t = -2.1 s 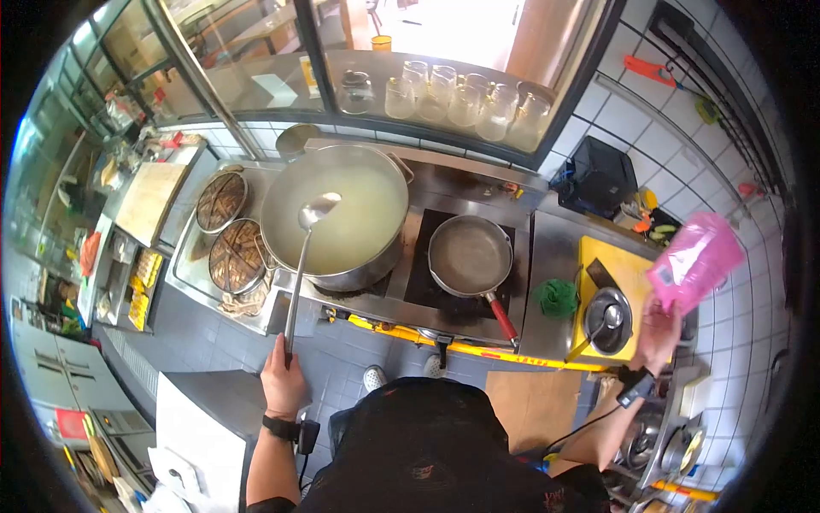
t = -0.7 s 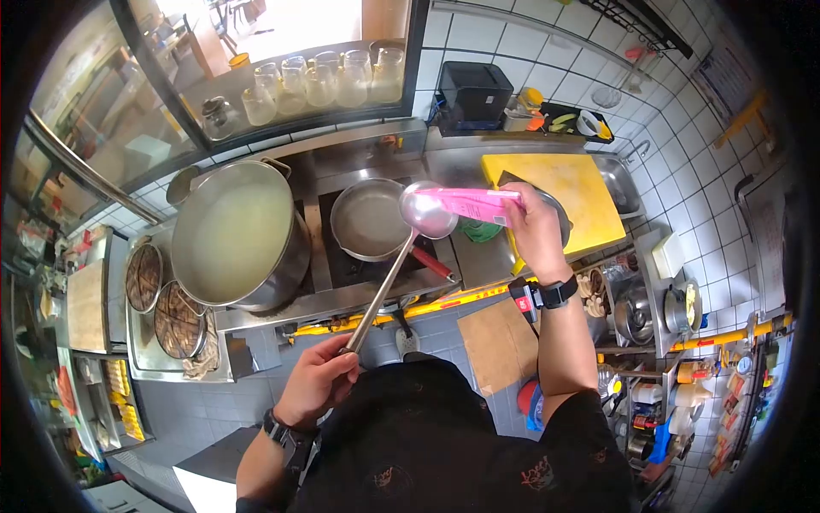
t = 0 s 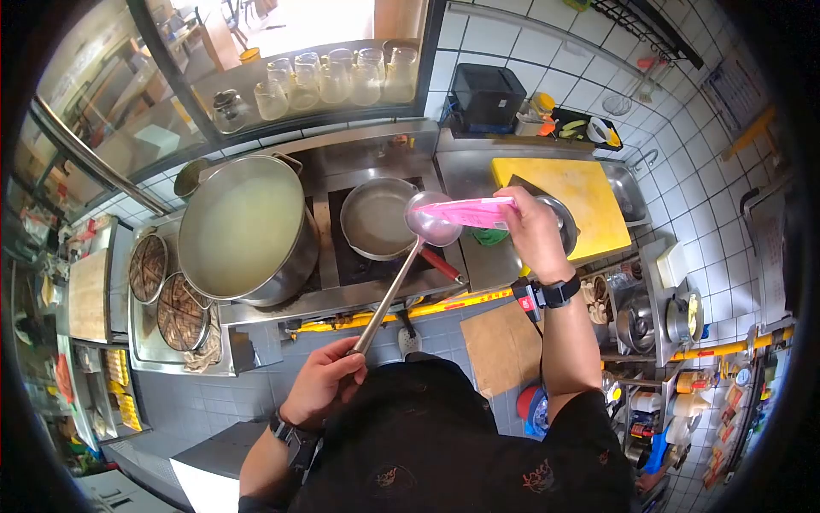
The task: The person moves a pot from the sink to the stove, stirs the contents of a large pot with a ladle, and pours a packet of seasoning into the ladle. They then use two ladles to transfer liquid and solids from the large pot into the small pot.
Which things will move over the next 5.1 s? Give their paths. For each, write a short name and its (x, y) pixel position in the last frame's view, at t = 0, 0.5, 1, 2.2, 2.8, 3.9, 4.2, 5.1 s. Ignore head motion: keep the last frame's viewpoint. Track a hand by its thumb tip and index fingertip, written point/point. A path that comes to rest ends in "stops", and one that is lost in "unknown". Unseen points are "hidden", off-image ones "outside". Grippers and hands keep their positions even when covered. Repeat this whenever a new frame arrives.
long steel ladle: (401, 274) (405, 275) (402, 274) (203, 271) (244, 287) hidden hidden (211, 283)
pink seasoning packet: (469, 212) (467, 213) (483, 199) hidden outside outside stops
left hand: (360, 356)/(371, 341) (362, 357)/(372, 345) (358, 358)/(370, 345) (216, 333)/(220, 331) (244, 307)/(242, 307) (213, 295)/(214, 299) (219, 266)/(215, 270) (186, 305)/(185, 296)
right hand: (506, 206)/(502, 197) (508, 208)/(502, 199) (523, 199)/(525, 187) outside outside outside (638, 145)/(652, 131) (530, 257)/(521, 258)

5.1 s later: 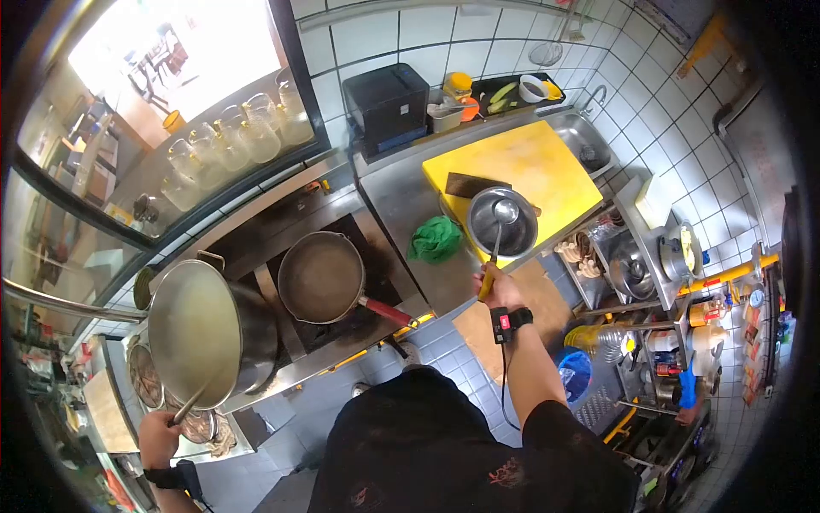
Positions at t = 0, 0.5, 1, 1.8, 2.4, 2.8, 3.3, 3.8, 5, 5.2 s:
long steel ladle: (190, 404) (184, 375) (208, 386) (178, 405) (156, 418) (182, 382) (188, 381) (177, 385) (206, 401) (205, 407)
yellow-handled ladle: (496, 246) (498, 235) (272, 303) (159, 388) (163, 379) (171, 372) (198, 352) (211, 357) (217, 346) (209, 361)
left hand: (179, 431)/(176, 423) (190, 392)/(187, 389) (207, 423)/(202, 407) (154, 374)/(131, 347) (171, 378)/(167, 374) (180, 391)/(180, 390) (180, 405)/(175, 392) (180, 412)/(176, 407) (215, 456)/(222, 451) (221, 462)/(227, 454)
right hand: (489, 263)/(480, 266) (498, 282)/(491, 279) (362, 357)/(346, 341) (226, 408)/(207, 380) (230, 402)/(213, 373) (242, 399)/(227, 369) (283, 389)/(269, 362) (292, 389)/(278, 361) (289, 368)/(266, 346) (275, 374)/(253, 357)

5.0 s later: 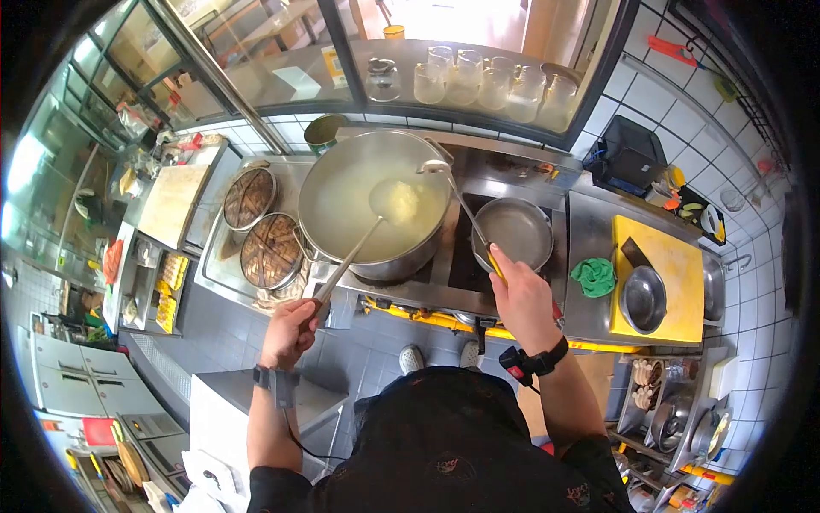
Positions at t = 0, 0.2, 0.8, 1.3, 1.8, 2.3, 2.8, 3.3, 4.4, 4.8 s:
long steel ladle: (355, 251) (348, 256) (351, 249) (351, 251) (354, 247) (320, 213) (326, 221) (312, 251) (357, 247) (358, 247)
yellow-handled ladle: (468, 212) (438, 218) (425, 228) (414, 224) (418, 229) (452, 225) (458, 220) (451, 215) (429, 217) (419, 218)
left hand: (311, 304)/(321, 305) (312, 314)/(321, 311) (318, 319)/(326, 313) (320, 318)/(327, 314) (326, 320)/(325, 309) (301, 264)/(298, 244) (312, 242)/(314, 234) (290, 256)/(293, 251) (322, 316)/(329, 304) (332, 323)/(333, 307)
right hand: (494, 278)/(495, 246) (472, 274)/(466, 247) (465, 279)/(456, 253) (452, 266)/(441, 245) (464, 272)/(449, 249) (490, 282)/(483, 256) (491, 276)/(488, 250) (483, 268)/(480, 245) (465, 273)/(462, 247) (455, 272)/(449, 248)

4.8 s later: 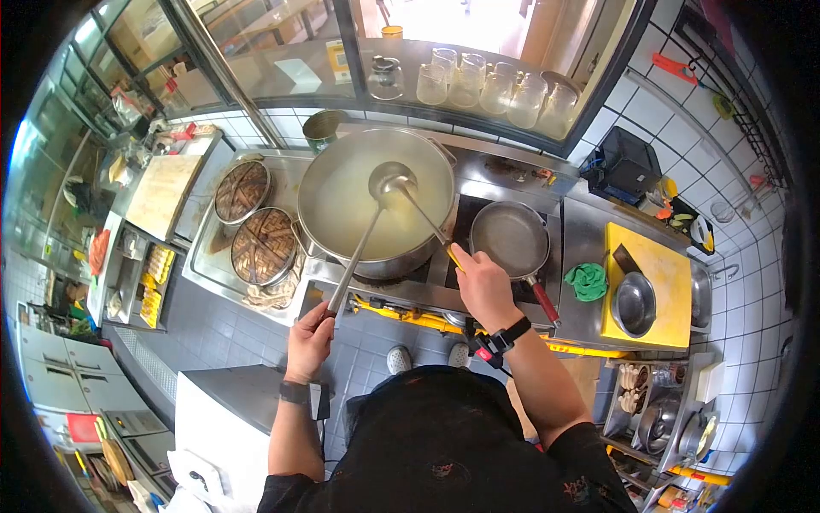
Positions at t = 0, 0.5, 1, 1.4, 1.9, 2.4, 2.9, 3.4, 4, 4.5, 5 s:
long steel ladle: (361, 244) (366, 241) (352, 234) (328, 203) (348, 211) (391, 225) (333, 245) (338, 192) (370, 241) (313, 220) (319, 240)
yellow-handled ladle: (425, 217) (439, 217) (456, 231) (462, 232) (477, 252) (480, 243) (475, 237) stops
left hand: (332, 321)/(333, 304) (334, 324)/(328, 302) (326, 309)/(322, 286) (310, 253)/(307, 238) (344, 224)/(337, 225) (368, 244)/(366, 240) (304, 252)/(308, 242) (327, 206)/(320, 205) (342, 248)/(345, 238) (296, 229)/(290, 230) (310, 255)/(301, 254)
right hand: (460, 272)/(455, 248) (471, 274)/(468, 249) (489, 290)/(487, 267) (494, 300)/(496, 272) (504, 317)/(507, 292) (507, 309)/(510, 284) (505, 302)/(506, 275) unknown

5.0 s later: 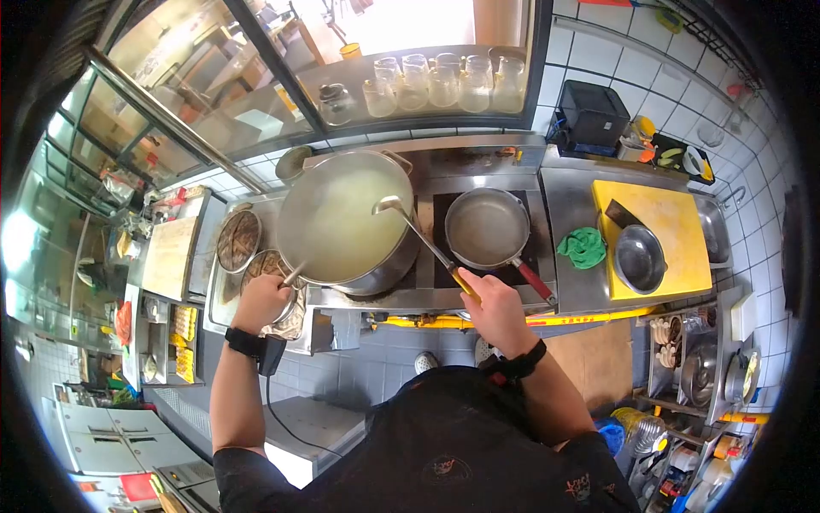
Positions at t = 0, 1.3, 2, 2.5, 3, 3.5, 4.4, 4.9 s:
long steel ladle: (295, 273) (336, 269) (341, 266) (341, 265) (341, 266) (341, 263) (334, 261) (301, 255)
yellow-handled ladle: (423, 237) (401, 222) (398, 239) (388, 230) (389, 225) (386, 229) (406, 238) (420, 234)
left hand: (289, 288)/(283, 289) (318, 338)/(325, 329) (331, 345)/(329, 332) (335, 346)/(326, 330) (335, 347)/(326, 332) (337, 347)/(328, 331) (331, 342)/(320, 325) (298, 298)/(292, 291)
right hand: (466, 296)/(463, 270) (444, 270)/(438, 245) (439, 279)/(431, 257) (426, 268)/(418, 246) (429, 266)/(421, 245) (427, 271)/(418, 249) (448, 283)/(442, 261) (445, 278)/(447, 253)

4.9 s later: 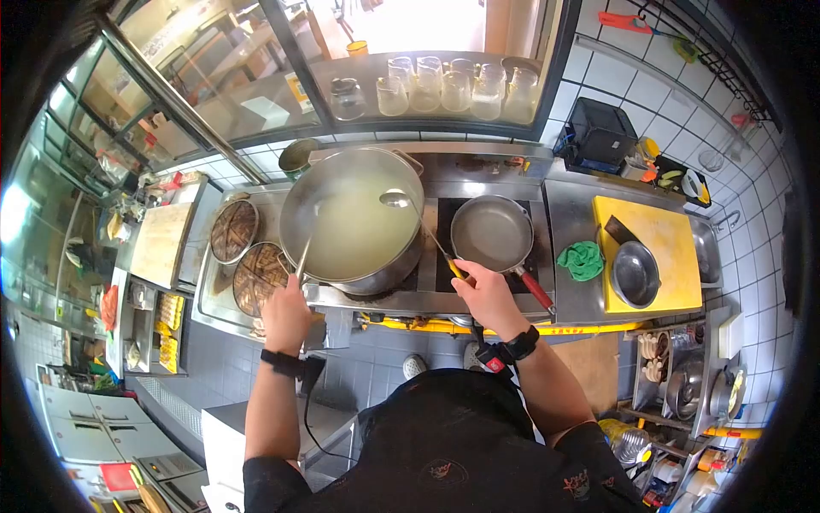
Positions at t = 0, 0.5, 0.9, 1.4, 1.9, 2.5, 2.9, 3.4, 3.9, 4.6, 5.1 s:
long steel ladle: (306, 250) (311, 271) (345, 261) (331, 259) (334, 257) (342, 259) (346, 259) (339, 261) (337, 259) stops
yellow-handled ladle: (433, 237) (431, 228) (431, 221) (429, 223) (416, 229) (429, 227) (400, 220) (434, 243) (396, 228) (416, 218) (419, 217)
left hand: (300, 294)/(294, 287) (303, 280)/(307, 284) (303, 313)/(313, 310) (311, 332)/(316, 320) (321, 343)/(313, 325) (308, 346)/(309, 319) stops
right hand: (455, 282)/(458, 258) (452, 273)/(448, 260) (449, 265)/(447, 253) (446, 265)/(448, 246) (459, 290)/(453, 265) (472, 293)/(468, 270) (447, 276)/(440, 250) (474, 290)/(465, 267) (441, 275)/(428, 252) (450, 268)/(444, 244) (453, 267)/(448, 242)

